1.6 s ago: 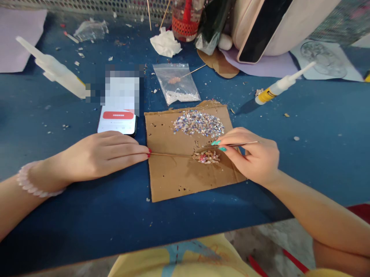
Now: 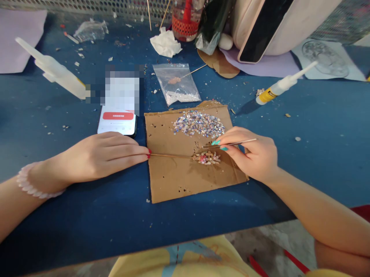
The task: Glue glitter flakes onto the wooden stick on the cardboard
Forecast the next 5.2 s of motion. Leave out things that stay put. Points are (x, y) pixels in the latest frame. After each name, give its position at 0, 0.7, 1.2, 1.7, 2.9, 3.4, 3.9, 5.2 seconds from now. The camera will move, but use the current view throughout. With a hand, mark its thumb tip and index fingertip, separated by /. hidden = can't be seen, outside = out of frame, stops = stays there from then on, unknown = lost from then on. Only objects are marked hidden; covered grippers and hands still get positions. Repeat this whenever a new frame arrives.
thin metal tweezers: (229, 144) (228, 145) (228, 144) (228, 144) (228, 144) (230, 144) (230, 155) (234, 146)
right hand: (221, 144)/(217, 148) (220, 144)/(216, 149) (220, 145)/(216, 149) (220, 144)/(216, 148) (218, 145)/(216, 148) (220, 145)/(216, 148) (217, 156)/(214, 159) (219, 148)/(217, 150)

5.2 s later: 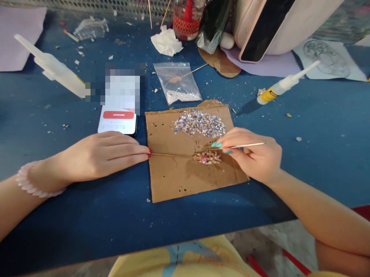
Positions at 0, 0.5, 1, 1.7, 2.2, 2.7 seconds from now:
thin metal tweezers: (235, 146) (222, 120) (223, 112) (223, 118) (227, 113) (226, 114)
left hand: (126, 158)/(151, 155) (128, 157)/(154, 157) (129, 156)/(148, 158) (125, 157)/(146, 161) (126, 158)/(148, 160) (118, 133)/(122, 103)
right hand: (220, 147)/(218, 150) (215, 122)/(211, 125) (216, 113)/(211, 115) (216, 118)/(213, 121) (219, 114)/(216, 115) (218, 114)/(214, 116)

